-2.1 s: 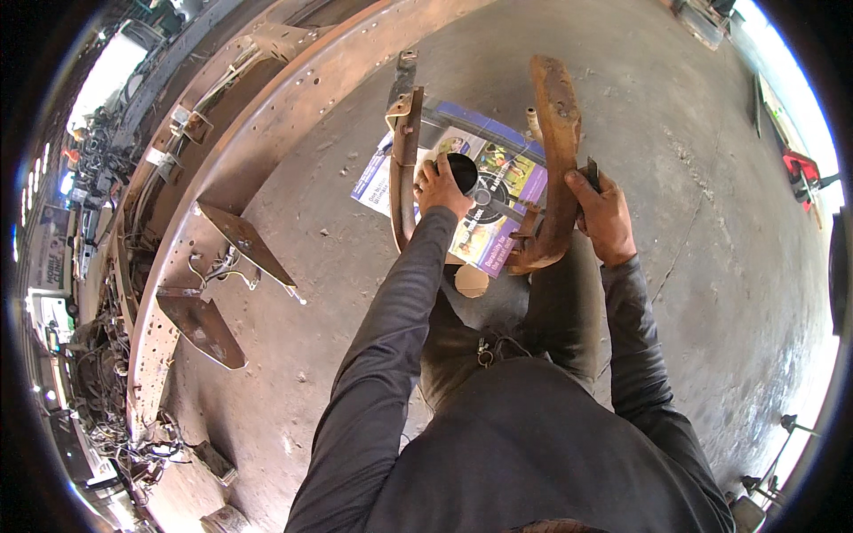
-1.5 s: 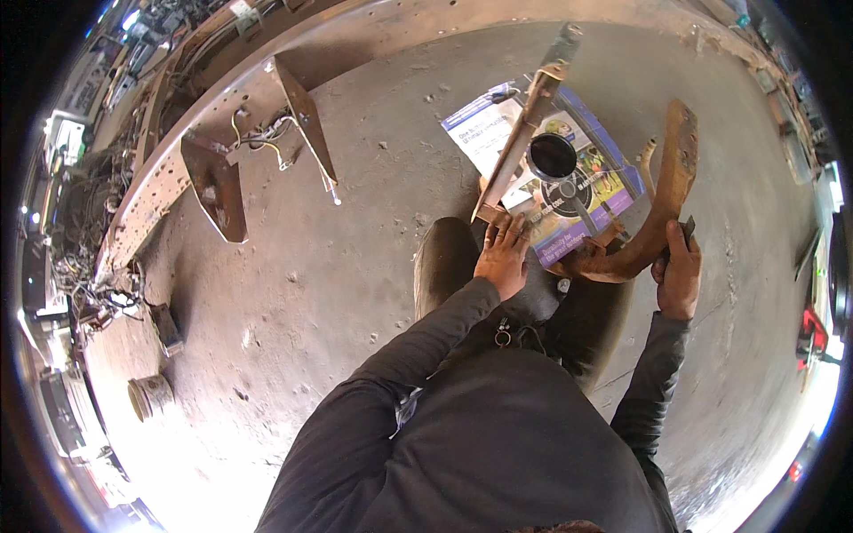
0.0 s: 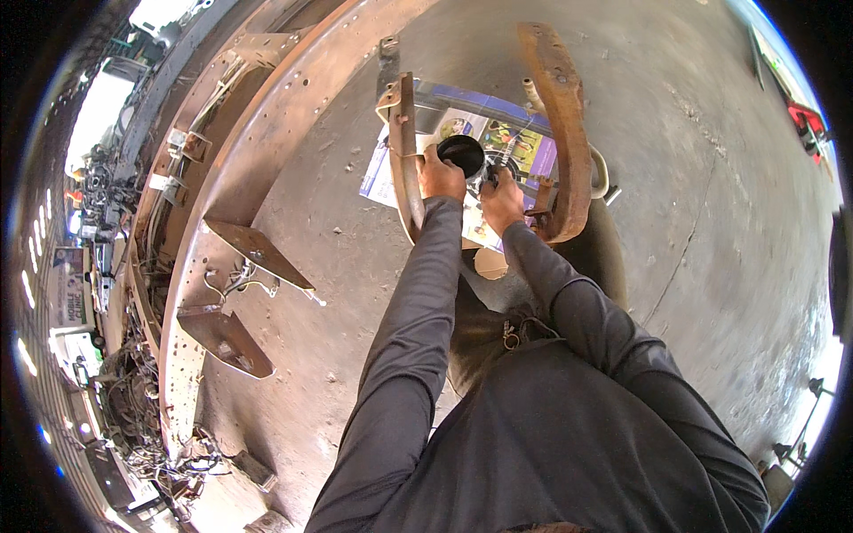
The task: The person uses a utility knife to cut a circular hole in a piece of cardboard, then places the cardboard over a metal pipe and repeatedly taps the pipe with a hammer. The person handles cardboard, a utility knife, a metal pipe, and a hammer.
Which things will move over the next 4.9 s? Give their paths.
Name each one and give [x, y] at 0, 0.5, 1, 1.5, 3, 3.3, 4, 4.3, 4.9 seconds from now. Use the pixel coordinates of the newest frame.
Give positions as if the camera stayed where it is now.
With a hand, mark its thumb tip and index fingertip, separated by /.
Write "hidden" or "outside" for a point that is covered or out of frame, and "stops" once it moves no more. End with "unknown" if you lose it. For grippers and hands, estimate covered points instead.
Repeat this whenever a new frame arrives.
utility knife: [492, 175] [490, 170] [498, 192] [493, 185] [476, 179] [471, 173] [470, 175] [479, 172] [481, 171]
printed purple and white cardboard: [480, 163] [480, 163] [472, 185] [471, 180] stops
metal pipe assembly with rusty curved brackets: [460, 156] [453, 158] [443, 173] stops
left hand: [445, 164]/[431, 146] [448, 159]/[433, 145] [493, 205]/[464, 186] [493, 228]/[474, 201] [496, 226]/[476, 194] [493, 218]/[475, 189] stops

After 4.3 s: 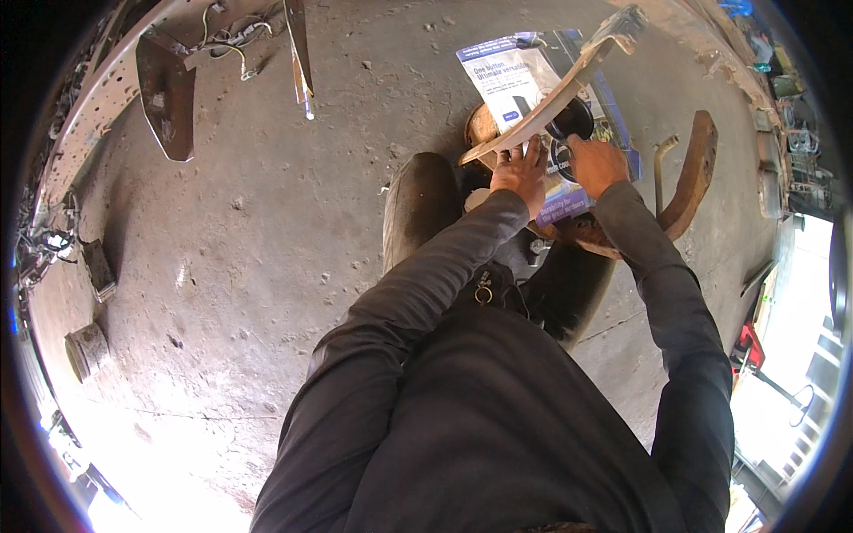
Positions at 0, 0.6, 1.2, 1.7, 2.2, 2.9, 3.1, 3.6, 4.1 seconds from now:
utility knife: [561, 139] [565, 140] [564, 138] [584, 144] [683, 147] [679, 168] [681, 153] [682, 138] [561, 184]
printed purple and white cardboard: [548, 128] [545, 129] [546, 129] [546, 127] [563, 142] [550, 143] [545, 142] [568, 145] [555, 148]
metal pipe assembly with rusty curved brackets: [572, 119] [572, 119] [572, 119] [572, 119] [583, 121] [638, 143] [639, 144] [603, 127] [577, 126]
left hand: [534, 181]/[542, 146] [534, 179]/[540, 145] [537, 179]/[542, 145] [536, 181]/[539, 146] [561, 190]/[554, 146] [532, 185]/[550, 155] [548, 205]/[570, 188] [557, 92]/[552, 96] [540, 100]/[539, 101]
right hand: [574, 153]/[577, 147] [574, 150]/[578, 143] [576, 147]/[579, 141] [600, 149]/[598, 142] [680, 158]/[680, 148] [674, 164]/[681, 160] [679, 158]/[684, 157] [680, 145]/[684, 136] [566, 202]/[549, 195]

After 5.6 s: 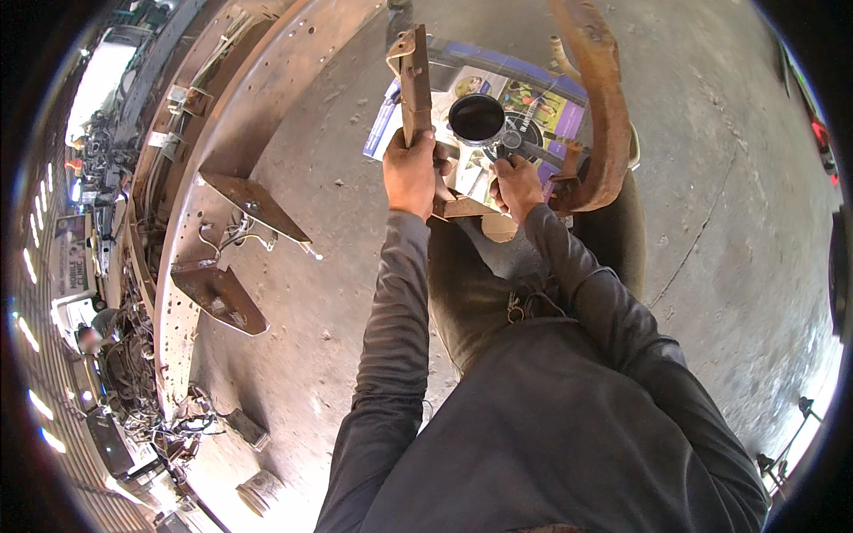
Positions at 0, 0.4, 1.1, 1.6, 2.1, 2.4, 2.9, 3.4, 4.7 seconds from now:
utility knife: [504, 156] [473, 180] [461, 183] [497, 156] [477, 163] [493, 165] [544, 237] [663, 148] [504, 122]
left hand: [428, 132]/[433, 134] [428, 131]/[432, 132] [428, 131]/[433, 132] [428, 132]/[432, 132] [428, 132]/[434, 133] [427, 135]/[420, 132] [491, 170]/[463, 141] [484, 150]/[444, 111] [460, 139]/[438, 108]
right hand: [498, 164]/[494, 170] [475, 188]/[468, 197] [459, 188]/[457, 199] [492, 162]/[484, 172] [472, 169]/[469, 181] [488, 173]/[486, 184] [548, 250]/[549, 252] [673, 144]/[657, 146] [502, 132]/[503, 126]

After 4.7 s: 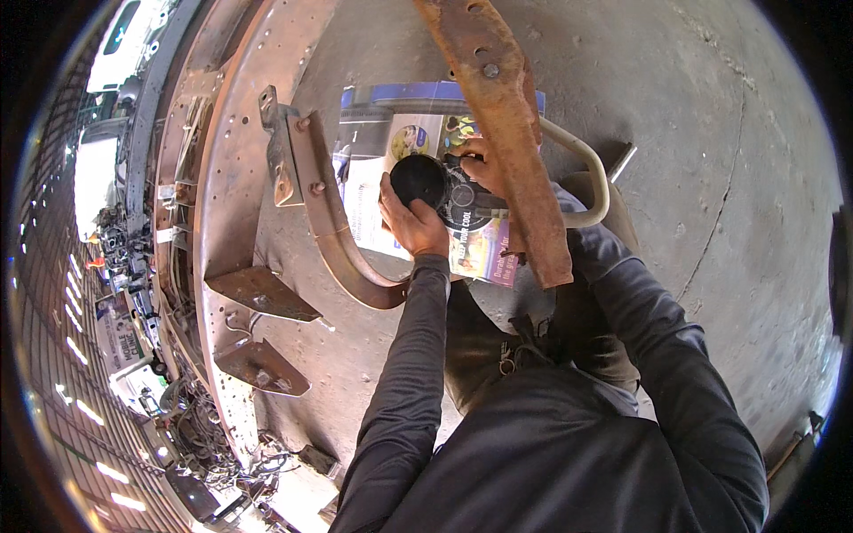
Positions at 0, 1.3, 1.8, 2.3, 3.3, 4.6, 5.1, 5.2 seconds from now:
utility knife: [465, 153] [472, 169] [486, 185] [477, 172] [484, 189] [481, 174] stops
right hand: [465, 167]/[466, 156] [471, 174]/[469, 171] [489, 181]/[482, 176] [475, 179]/[474, 176] [487, 197]/[488, 191] [479, 179]/[478, 170] [481, 190]/[481, 184] [476, 194]/[476, 186]

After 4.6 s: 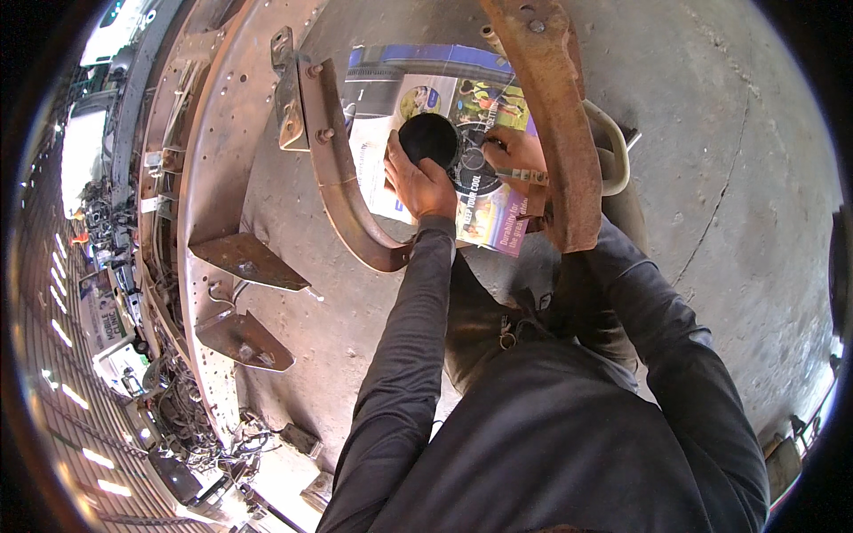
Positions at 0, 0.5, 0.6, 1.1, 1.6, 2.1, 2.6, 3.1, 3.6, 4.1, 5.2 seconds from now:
utility knife: [490, 141] [491, 146] [490, 147] [541, 116] [599, 85] [583, 146] [569, 202] [529, 170] [490, 144] [455, 122] [450, 126]
printed purple and white cardboard: [458, 149] [458, 149] [458, 149] [458, 149] [438, 179] [434, 181] [440, 167] [453, 135] stops
metal pipe assembly with rusty curved brackets: [428, 141] [430, 138] [429, 141] [425, 142] [415, 157] [416, 154] [423, 141] [425, 143] [427, 145] [428, 152] [428, 154]
left hand: [424, 161]/[391, 132] [426, 160]/[393, 131] [425, 160]/[392, 132] [442, 168]/[406, 144] [399, 221]/[348, 209] [363, 197]/[329, 187] [344, 184]/[297, 166] [421, 132]/[399, 121] [418, 140]/[406, 121] [421, 152]/[407, 129] [420, 154]/[406, 130]
right hand: [488, 146]/[486, 138] [490, 157]/[489, 152] [485, 161]/[484, 153] [552, 150]/[541, 147] [606, 90]/[591, 92] [594, 157]/[580, 160] [575, 212]/[566, 203] [534, 167]/[527, 155] [504, 152]/[501, 136] [458, 127]/[456, 117] [458, 124]/[462, 125]

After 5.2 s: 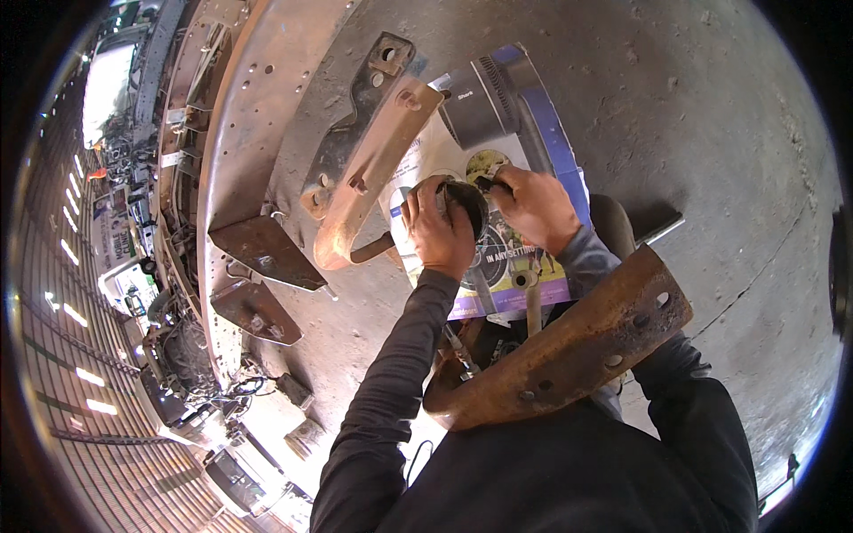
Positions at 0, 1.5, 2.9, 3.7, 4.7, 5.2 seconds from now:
utility knife: [490, 185] [497, 185] [504, 209] [509, 223] [503, 195] [502, 204]
right hand: [499, 188]/[503, 184] [504, 195]/[510, 191] [504, 218]/[515, 215] [513, 234]/[518, 231] [505, 207]/[513, 202] [504, 213]/[511, 204]

